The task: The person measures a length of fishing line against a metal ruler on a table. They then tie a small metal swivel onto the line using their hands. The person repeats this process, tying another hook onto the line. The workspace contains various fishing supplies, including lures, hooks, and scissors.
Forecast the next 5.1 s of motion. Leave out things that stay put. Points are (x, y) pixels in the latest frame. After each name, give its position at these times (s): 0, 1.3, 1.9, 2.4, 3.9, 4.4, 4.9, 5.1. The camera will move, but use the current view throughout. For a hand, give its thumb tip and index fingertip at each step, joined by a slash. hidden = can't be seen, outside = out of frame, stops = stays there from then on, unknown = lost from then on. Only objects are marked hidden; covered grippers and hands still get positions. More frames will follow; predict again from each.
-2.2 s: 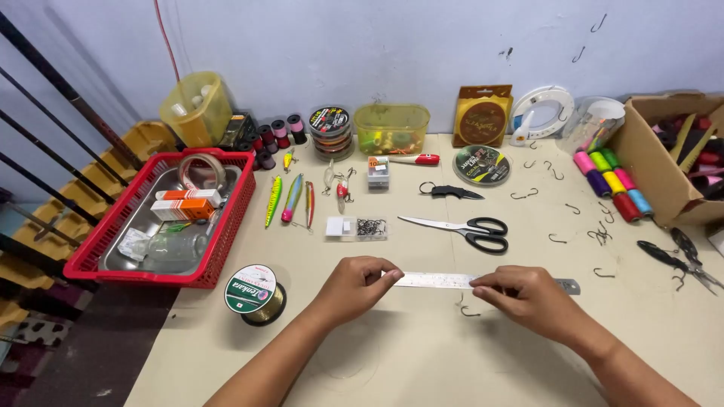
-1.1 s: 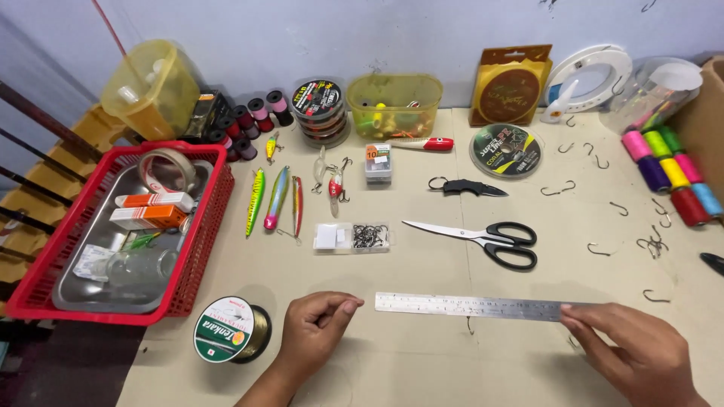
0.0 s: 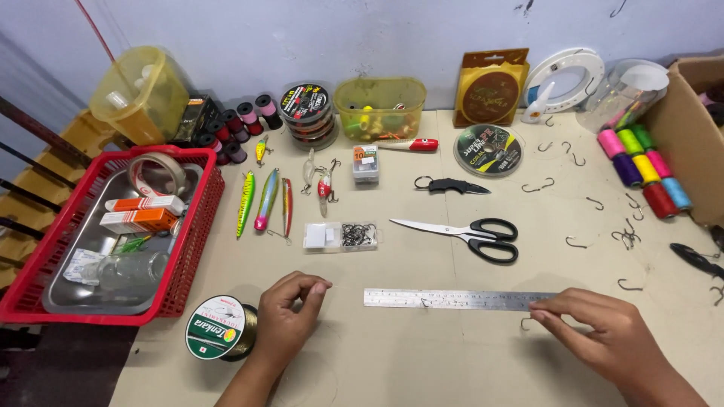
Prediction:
clear fishing line: (430, 297) (466, 329) (457, 306) (461, 303) (426, 337) (441, 330) (435, 299) (437, 297)
dark fishing hook: (526, 324) (528, 363) hidden hidden (472, 396) (511, 364) (495, 338) (495, 338)
left hand: (321, 285)/(328, 290) (406, 320)/(408, 319) (372, 300)/(380, 307) (370, 300)/(375, 303) (378, 316)/(383, 315) (374, 312)/(378, 313) (363, 299)/(367, 301) (363, 298)/(367, 301)
right hand: (539, 317)/(535, 311) (525, 353)/(521, 342) (542, 321)/(532, 311) (560, 315)/(547, 313) (476, 365)/(476, 368) (512, 349)/(512, 362) (509, 301)/(505, 306) (512, 298)/(507, 305)

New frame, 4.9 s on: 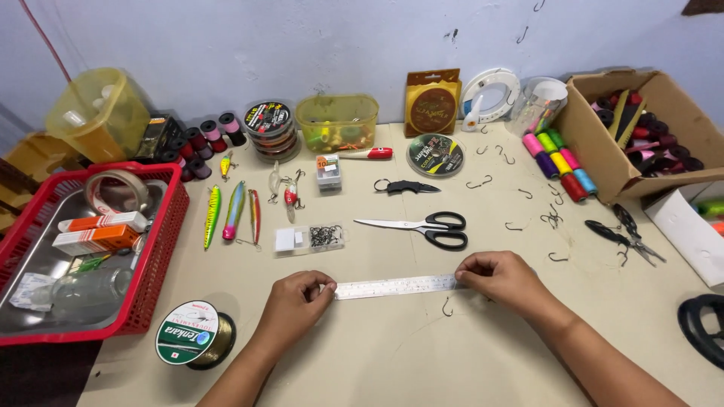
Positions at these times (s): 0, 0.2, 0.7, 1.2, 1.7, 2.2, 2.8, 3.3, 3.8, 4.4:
clear fishing line: (396, 282) (397, 280) (397, 283) (396, 282) (395, 283) (396, 283) (398, 284) (397, 251) (398, 246) (399, 261)
left hand: (331, 289)/(335, 291) (331, 288)/(334, 292) (325, 289)/(328, 289) (326, 290)/(327, 287) (325, 293)/(332, 296) (327, 293)/(331, 296) (332, 289)/(334, 286) (388, 252)/(392, 248) (398, 248)/(398, 243) (398, 263)/(403, 260)
right hand: (458, 275)/(456, 281) (461, 273)/(457, 280) (462, 282)/(459, 277) (462, 282)/(461, 277) (460, 277)/(456, 281) (461, 278)/(461, 279) (466, 282)/(459, 278) (408, 258)/(403, 255) (408, 257)/(403, 248) (412, 274)/(404, 262)

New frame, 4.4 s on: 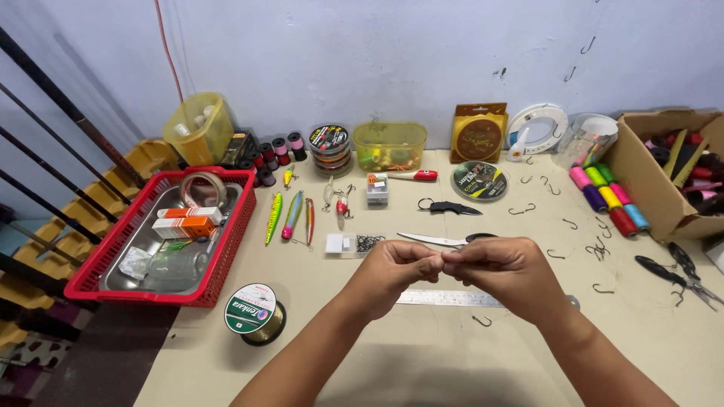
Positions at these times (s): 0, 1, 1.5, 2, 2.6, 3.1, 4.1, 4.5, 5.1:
left hand: (442, 262)/(446, 261) (440, 264)/(444, 266) (439, 270)/(442, 272) (441, 269)/(444, 271) (439, 271)/(443, 271) (434, 269)/(439, 267) (438, 276)/(441, 271) (444, 271)/(446, 270) (432, 257)/(437, 259)
right hand: (453, 274)/(447, 262) (443, 266)/(436, 257) (451, 267)/(443, 268) (445, 269)/(440, 270) (451, 268)/(446, 269) (446, 264)/(438, 267) (448, 274)/(442, 272) (452, 270)/(444, 269) (469, 243)/(461, 237)

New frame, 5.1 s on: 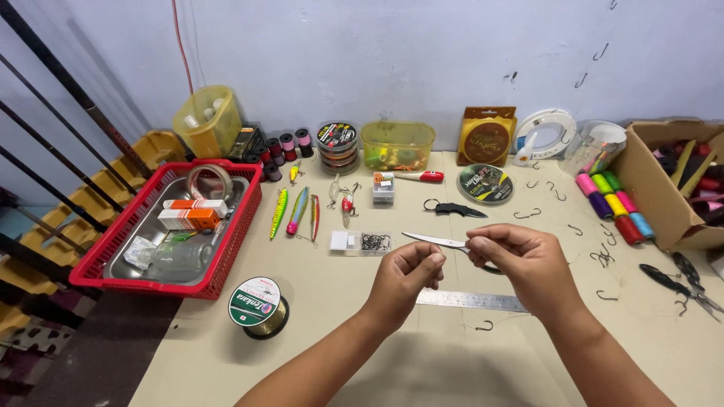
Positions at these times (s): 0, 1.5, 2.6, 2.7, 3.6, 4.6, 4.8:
clear fishing line: (456, 251) (451, 258) (450, 279) (447, 275) (443, 265) (457, 258) (456, 257)
left hand: (440, 257)/(444, 259) (442, 256)/(453, 241) (444, 276)/(451, 276) (442, 269)/(446, 271) (437, 258)/(443, 257) (367, 238)/(372, 236) (367, 238)/(371, 237)
right hand: (477, 244)/(469, 238) (457, 266)/(452, 270) (450, 286)/(446, 289) (449, 279)/(443, 281) (448, 268)/(441, 266) (463, 261)/(457, 260) (464, 261)/(458, 260)

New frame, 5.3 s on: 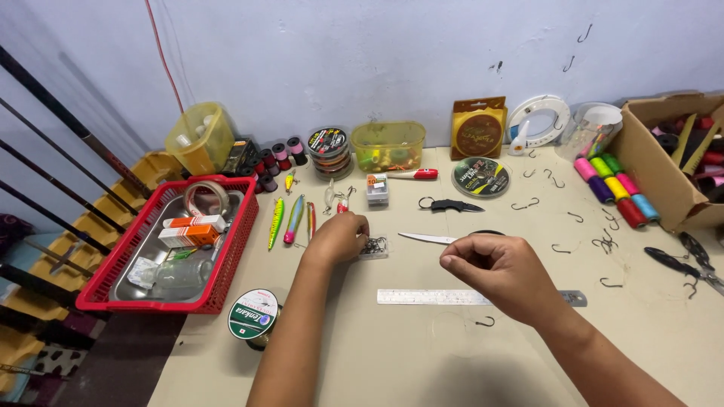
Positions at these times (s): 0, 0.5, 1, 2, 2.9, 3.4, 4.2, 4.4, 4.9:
clear fishing line: (441, 261) (441, 262) (442, 261) (442, 262) (443, 261) (444, 260) (443, 261) (444, 260) (462, 238)
small metal swivel: hidden hidden hidden hidden hidden hidden (373, 241) (372, 241) (436, 231)
left hand: (363, 237)/(364, 238) (362, 235)/(367, 231) (362, 234)/(374, 215) (366, 247)/(383, 225) (360, 241)/(373, 241) (367, 235)/(375, 239) (368, 240)/(372, 239) (368, 240)/(368, 238) (433, 234)/(432, 226)
right hand: (448, 264)/(443, 264) (448, 265)/(442, 267) (449, 264)/(443, 264) (450, 264)/(445, 265) (449, 264)/(444, 264) (451, 263)/(446, 264) (451, 263)/(446, 263) (453, 262)/(448, 263) (466, 242)/(462, 240)

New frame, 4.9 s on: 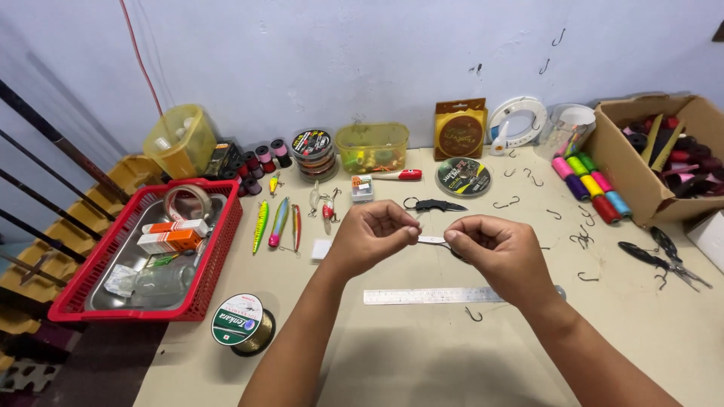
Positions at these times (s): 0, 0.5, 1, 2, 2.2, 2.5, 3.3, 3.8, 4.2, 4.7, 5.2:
clear fishing line: (446, 235) (453, 232) (452, 235) (449, 247) (447, 247) (443, 246) (460, 231) (458, 234) (458, 236) (450, 235) (448, 238)
small metal swivel: (420, 228) (432, 217) (440, 219) (436, 226) (433, 225) (430, 225) (450, 227) (454, 231) (454, 234) (450, 233) (445, 234)
left hand: (417, 232)/(416, 224) (432, 227)/(432, 212) (435, 230)/(436, 216) (439, 244)/(445, 237) (439, 243)/(445, 238) (434, 240)/(443, 238) (444, 235)/(445, 224) (446, 238)/(447, 226) (448, 240)/(449, 231) (441, 237)/(445, 229) (440, 239)/(443, 225)
right hand: (450, 239)/(446, 237) (458, 233)/(454, 231) (461, 233)/(456, 235) (451, 250)/(447, 251) (450, 249)/(444, 250) (448, 248)/(441, 246) (467, 231)/(463, 230) (466, 233)/(461, 234) (465, 234)/(463, 235) (460, 236)/(456, 229) (455, 238)/(451, 233)

